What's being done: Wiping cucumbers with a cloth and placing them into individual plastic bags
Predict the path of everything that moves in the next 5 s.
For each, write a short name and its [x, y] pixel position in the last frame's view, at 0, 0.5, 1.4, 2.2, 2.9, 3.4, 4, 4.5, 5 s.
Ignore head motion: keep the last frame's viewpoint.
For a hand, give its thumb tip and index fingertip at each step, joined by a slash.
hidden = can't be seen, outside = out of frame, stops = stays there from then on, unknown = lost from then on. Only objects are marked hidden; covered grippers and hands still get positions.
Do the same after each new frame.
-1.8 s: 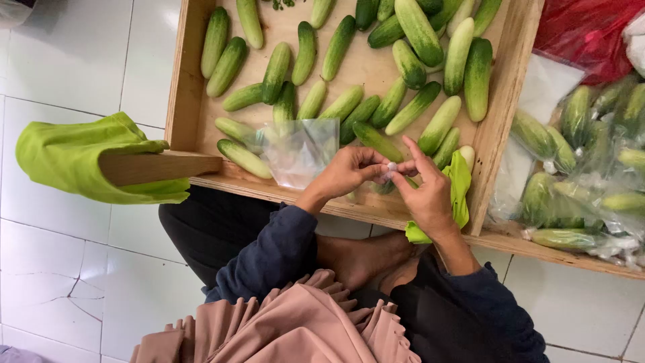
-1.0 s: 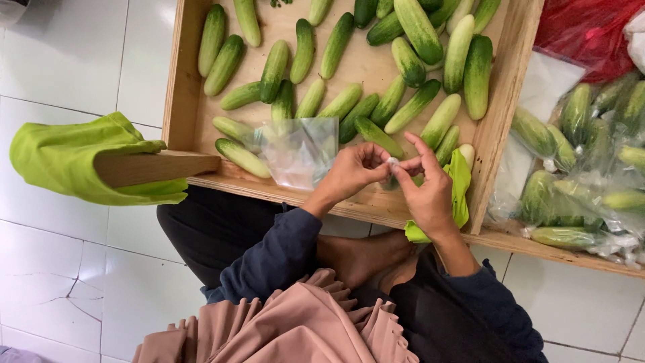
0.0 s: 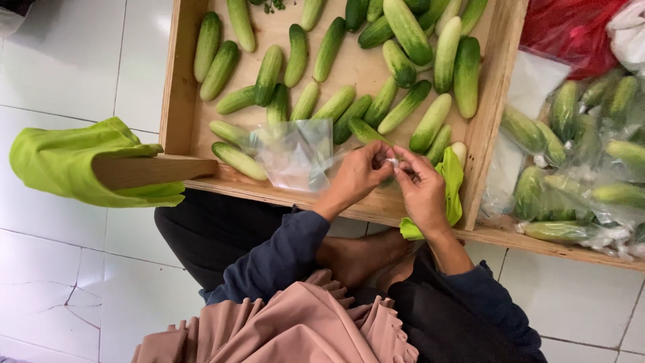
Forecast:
cucumber in knotted clear plastic bag: [389, 175] [436, 177] [604, 177] [644, 138] outside stops
small lime green cloth: [450, 192] [450, 192] [450, 192] [450, 192] [450, 192] [453, 208] [414, 179] [472, 111] [453, 129]
left hand: [392, 167]/[392, 159] [450, 164]/[455, 157] [592, 149]/[592, 136] [631, 146]/outside [605, 138]/[629, 124] [408, 151]/[416, 138] [416, 171]/[412, 176] [404, 76]/[408, 79] [428, 4]/outside
right hand: [396, 170]/[396, 146] [454, 165]/[457, 148] outside outside [632, 145]/[644, 132] [455, 170]/[474, 155] [430, 150]/[437, 142] [481, 120]/[473, 142] [451, 141]/[456, 146]

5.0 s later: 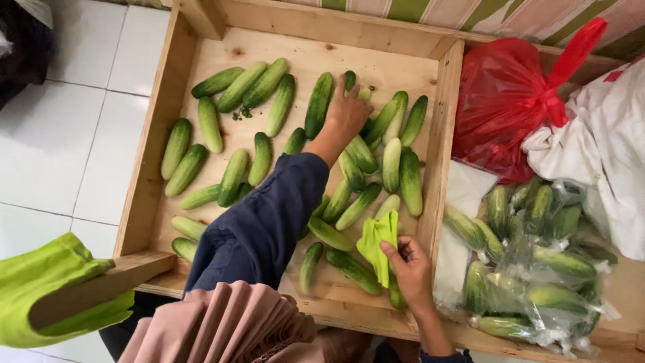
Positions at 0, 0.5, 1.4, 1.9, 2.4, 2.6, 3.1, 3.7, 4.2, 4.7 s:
small lime green cloth: [379, 242] [375, 254] [360, 267] [348, 257] [317, 264] [293, 293] [286, 293] [367, 288] [376, 259] [323, 281]
green cucumber with dark tip: [356, 109] [321, 145] [361, 276] [353, 283] [342, 276] [324, 286] [321, 273] [317, 256] [319, 260] [345, 262]
large striped green cucumber: [358, 149] [340, 152] [316, 172] stops
left hand: [362, 118]/[369, 112] [314, 148]/[313, 140] [362, 241]/[380, 248] [353, 240]/[371, 253] [327, 232]/[348, 237] [307, 228]/[324, 214] [323, 243]/[337, 242] [304, 232]/[320, 230] [306, 236]/[322, 233] [334, 245]/[341, 232]
right hand: [384, 245]/[390, 249] [379, 254]/[385, 258] [370, 232]/[384, 207] [356, 238]/[357, 221] [328, 248]/[326, 232] [305, 279]/[305, 256] [303, 287]/[299, 265] [404, 256]/[407, 252] [431, 229]/[442, 264] [332, 254]/[335, 233]

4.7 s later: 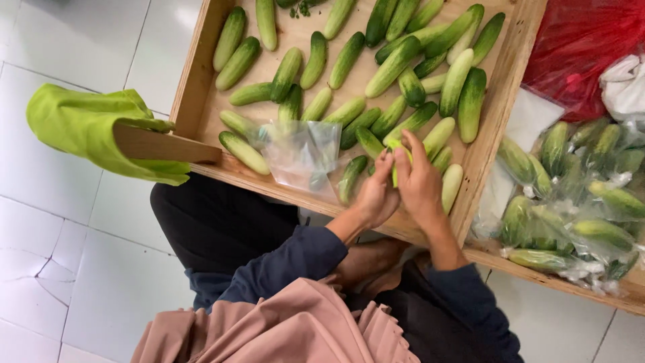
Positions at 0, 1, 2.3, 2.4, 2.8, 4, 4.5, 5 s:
small lime green cloth: [398, 161] [409, 150] [403, 159] [409, 152] [398, 149] [402, 146] [411, 139] [426, 161]
green cucumber with dark tip: [395, 175] [400, 185] hidden hidden hidden [388, 182] [397, 182] [415, 187]
left hand: [389, 156]/[393, 149] [402, 156]/[414, 166] [388, 140]/[397, 154] [390, 142]/[400, 155] [395, 143]/[408, 154] [396, 153]/[404, 164] [394, 157]/[402, 156] [418, 173]/[426, 157]
right hand: [398, 150]/[404, 131] [412, 151]/[419, 139] [379, 180]/[386, 150] [387, 173]/[390, 148] [377, 177]/[373, 159] [394, 154]/[397, 131] [425, 135]/[428, 119] [444, 135]/[431, 137]

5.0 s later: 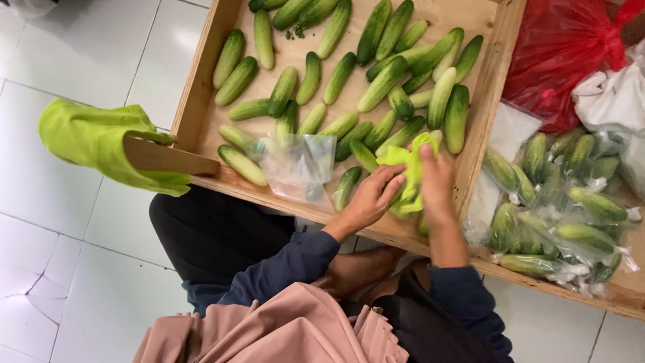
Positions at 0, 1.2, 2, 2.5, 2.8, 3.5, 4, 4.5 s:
small lime green cloth: [409, 169] [402, 166] [384, 155] [409, 165] [383, 144] [378, 173] [377, 159] [366, 171]
green cucumber with dark tip: [399, 194] hidden [372, 191] [376, 180] [374, 193] [372, 199] [374, 195] hidden
left hand: [402, 180]/[408, 165] [390, 158]/[404, 158] [374, 166]/[385, 150] [369, 157]/[386, 158] [382, 167]/[392, 165] [377, 154]/[393, 162] [380, 156]/[391, 156] [358, 142]/[371, 162]
right hand: [423, 145]/[413, 147] [366, 177]/[369, 150] [380, 163]/[383, 141] [424, 166]/[431, 133] [387, 159]/[396, 131] [382, 159]/[383, 137] [386, 141]/[390, 117] [357, 174]/[366, 147]

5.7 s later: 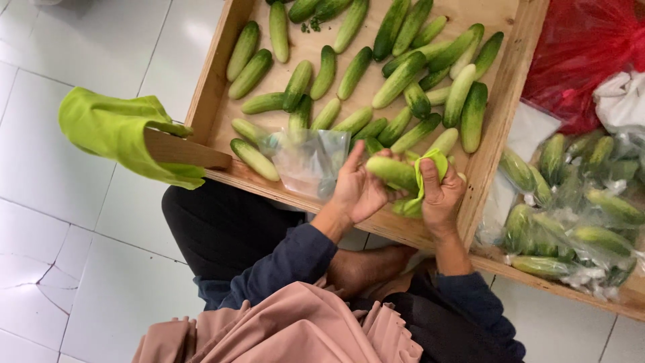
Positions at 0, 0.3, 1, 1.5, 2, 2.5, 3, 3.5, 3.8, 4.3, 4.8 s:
small lime green cloth: [425, 179] [423, 154] [409, 155] [398, 158] [405, 137] [399, 153] [422, 146] [409, 140] [394, 153] [385, 164] [388, 164]
green cucumber with dark tip: [393, 172] [396, 180] [369, 191] [381, 185] [402, 178] [404, 179] [407, 179] [395, 189] [380, 197] [376, 200] [386, 192]
left hand: [361, 142]/[391, 150] [393, 164]/[409, 160] [384, 167]/[396, 167] [393, 160]/[404, 155] [402, 161]/[412, 151] [379, 151]/[385, 147] [410, 143]/[422, 157] [396, 159]/[406, 173] [392, 161]/[402, 176] [383, 154]/[393, 169] [386, 166]/[392, 176]
right hand: [424, 161]/[419, 168] [415, 146]/[418, 146] [366, 172]/[370, 145] [386, 162]/[394, 133] [422, 145]/[421, 124] [383, 169]/[389, 143] [439, 126]/[418, 140] [407, 144]/[406, 135] [382, 166]/[396, 141] [378, 178]/[381, 157] [368, 181]/[376, 156]

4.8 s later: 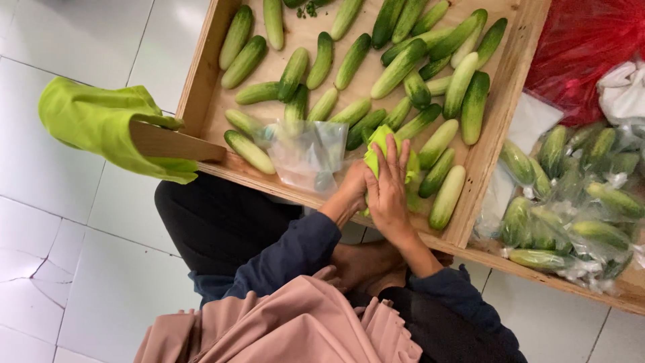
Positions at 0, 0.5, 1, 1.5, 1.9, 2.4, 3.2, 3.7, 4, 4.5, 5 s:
small lime green cloth: [386, 153] [430, 140] [386, 154] [384, 160] [447, 159] [402, 181] [433, 181] [405, 168] [447, 173] [432, 172] [380, 155]
green cucumber with dark tip: [384, 182] [396, 173] [392, 168] [388, 164] [385, 161] [377, 149] [380, 162] [396, 192] [403, 176] [406, 182] [377, 187]
left hand: [384, 156]/[390, 166] [397, 138]/[419, 161] [389, 133]/[404, 150] [379, 133]/[387, 145] [375, 135]/[401, 145] [376, 148]/[373, 131] [353, 135]/[379, 131] [408, 178]/[404, 158] [402, 194]/[403, 157] [410, 201]/[407, 165] [369, 139]/[400, 150]
right hand: [366, 171]/[374, 145] [455, 127]/[438, 142] [386, 143]/[408, 106] [388, 160]/[388, 162] [477, 134]/[468, 128] [421, 145]/[415, 165] [462, 155]/[428, 155] [421, 141]/[418, 152] [493, 150]/[468, 140] [447, 146]/[438, 146] [375, 165]/[382, 136]

